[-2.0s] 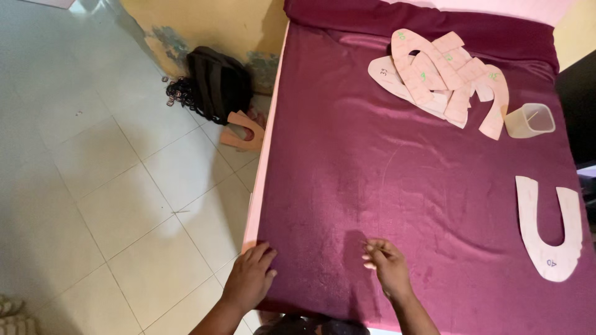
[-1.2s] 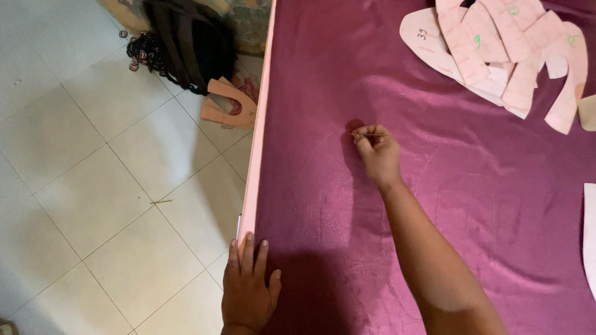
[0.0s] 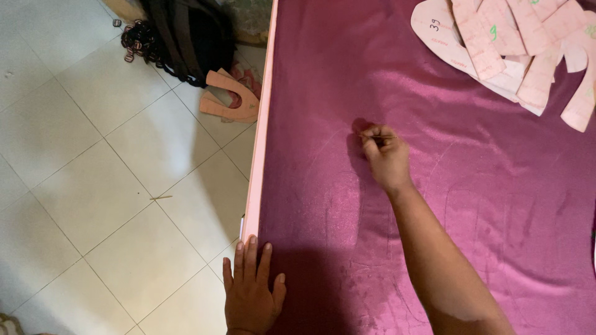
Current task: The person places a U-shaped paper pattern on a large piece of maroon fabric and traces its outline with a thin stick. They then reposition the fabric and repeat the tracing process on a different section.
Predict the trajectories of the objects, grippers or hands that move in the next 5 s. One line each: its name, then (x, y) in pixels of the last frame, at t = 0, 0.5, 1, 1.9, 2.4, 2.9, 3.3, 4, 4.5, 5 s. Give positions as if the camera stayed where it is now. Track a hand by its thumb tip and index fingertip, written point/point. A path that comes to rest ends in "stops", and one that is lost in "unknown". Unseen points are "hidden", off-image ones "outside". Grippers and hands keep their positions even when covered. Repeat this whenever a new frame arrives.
thin wooden stick: (377, 137) (370, 145) (339, 309) outside outside outside outside outside outside (386, 258)
left hand: (279, 276)/(265, 245) (276, 277)/(263, 247) (271, 290)/(271, 264) (277, 310)/(259, 275) (275, 309)/(258, 274) (276, 309)/(258, 274) (278, 308)/(261, 274) (280, 310)/(262, 276) (280, 308)/(263, 276) (274, 301)/(258, 269)
right hand: (365, 139)/(364, 136) (363, 148)/(360, 146) (326, 310)/(326, 304) outside outside outside outside outside outside (374, 255)/(372, 252)

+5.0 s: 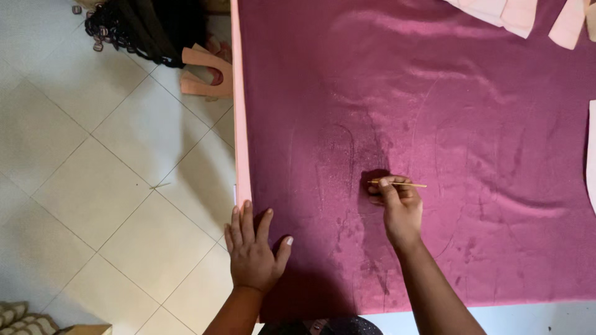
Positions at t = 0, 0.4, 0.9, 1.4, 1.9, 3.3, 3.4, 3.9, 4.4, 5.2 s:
thin wooden stick: (398, 183) (422, 191) (468, 286) (465, 274) (463, 271) (502, 114) (494, 92) (471, 88) (464, 95) (519, 158)
left hand: (288, 240)/(267, 212) (350, 186)/(341, 156) (377, 188)/(367, 152) (373, 189)/(368, 154) (372, 189)/(369, 152) (368, 177)/(363, 144) (365, 177)/(360, 145) (363, 176)/(355, 147) (362, 178)/(352, 149) (355, 184)/(349, 154)
right hand: (385, 182)/(382, 181) (407, 188)/(407, 185) (454, 273)/(459, 272) (451, 261)/(456, 263) (451, 261)/(456, 260) (488, 109)/(492, 105) (479, 87)/(483, 85) (457, 84)/(459, 82) (451, 92)/(451, 92) (504, 147)/(509, 147)

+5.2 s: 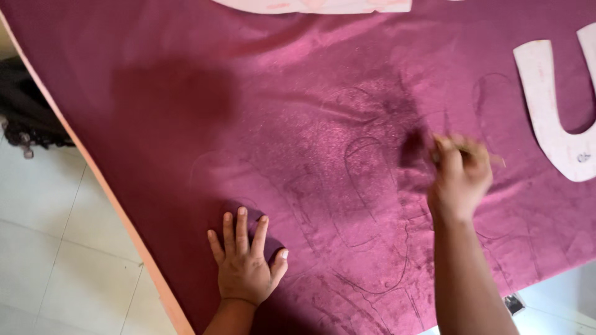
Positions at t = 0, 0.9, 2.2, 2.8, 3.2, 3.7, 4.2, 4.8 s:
thin wooden stick: (468, 150) (511, 256) (552, 265) (553, 263) (552, 298) (535, 279) (525, 57) (512, 64)
left hand: (284, 252)/(263, 218) (297, 256)/(274, 221) (310, 256)/(283, 220) (316, 254)/(289, 218) (311, 259)/(286, 223) (301, 262)/(277, 226) (302, 240)/(279, 212) (318, 234)/(294, 210)
right hand: (445, 141)/(451, 139) (501, 248)/(505, 246) (537, 247)/(538, 247) (536, 248)/(538, 246) (541, 286)/(541, 283) (516, 264)/(517, 259) (503, 43)/(504, 43) (490, 52)/(493, 54)

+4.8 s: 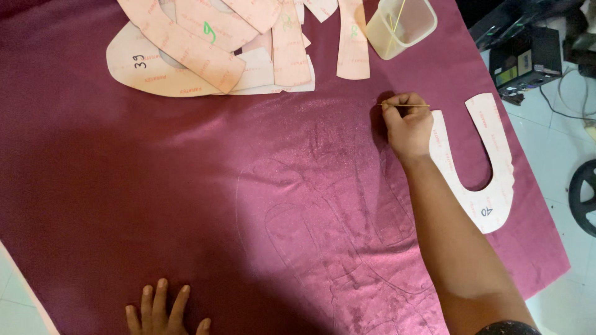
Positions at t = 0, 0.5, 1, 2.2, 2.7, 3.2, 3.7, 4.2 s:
thin wooden stick: (405, 105) (399, 110) (395, 111) outside outside outside outside outside
left hand: (213, 304)/(186, 276) (213, 307)/(187, 278) (211, 311)/(187, 282) outside outside outside outside outside
right hand: (381, 93)/(385, 94) (377, 102)/(378, 103) (375, 107)/(375, 106) outside outside outside outside outside

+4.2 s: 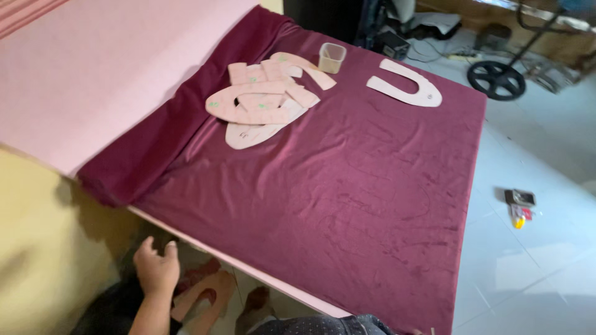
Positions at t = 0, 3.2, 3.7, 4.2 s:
thin wooden stick: (432, 330) (415, 326) (425, 314) (423, 309)
large maroon fabric: (326, 167) (308, 148) (312, 147) (306, 146)
right hand: (401, 303)/(407, 304) (407, 301)/(407, 305) (419, 284)/(420, 295) (416, 284)/(415, 291)

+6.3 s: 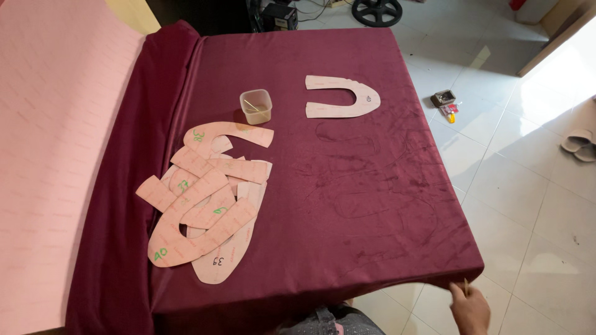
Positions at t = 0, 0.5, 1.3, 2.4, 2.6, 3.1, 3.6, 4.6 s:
thin wooden stick: (466, 288) (336, 175) (302, 289) (319, 318) (319, 314) (317, 215) (307, 172) (352, 149)
large maroon fabric: (284, 177) (280, 130) (267, 178) (280, 162) (280, 157) (274, 118) (258, 98) (249, 67)
right hand: (449, 279)/(455, 283) (330, 183)/(343, 159) (308, 296)/(305, 287) (322, 318)/(321, 317) (325, 317)/(322, 313) (316, 221)/(317, 210) (313, 179)/(311, 182) (346, 148)/(355, 147)

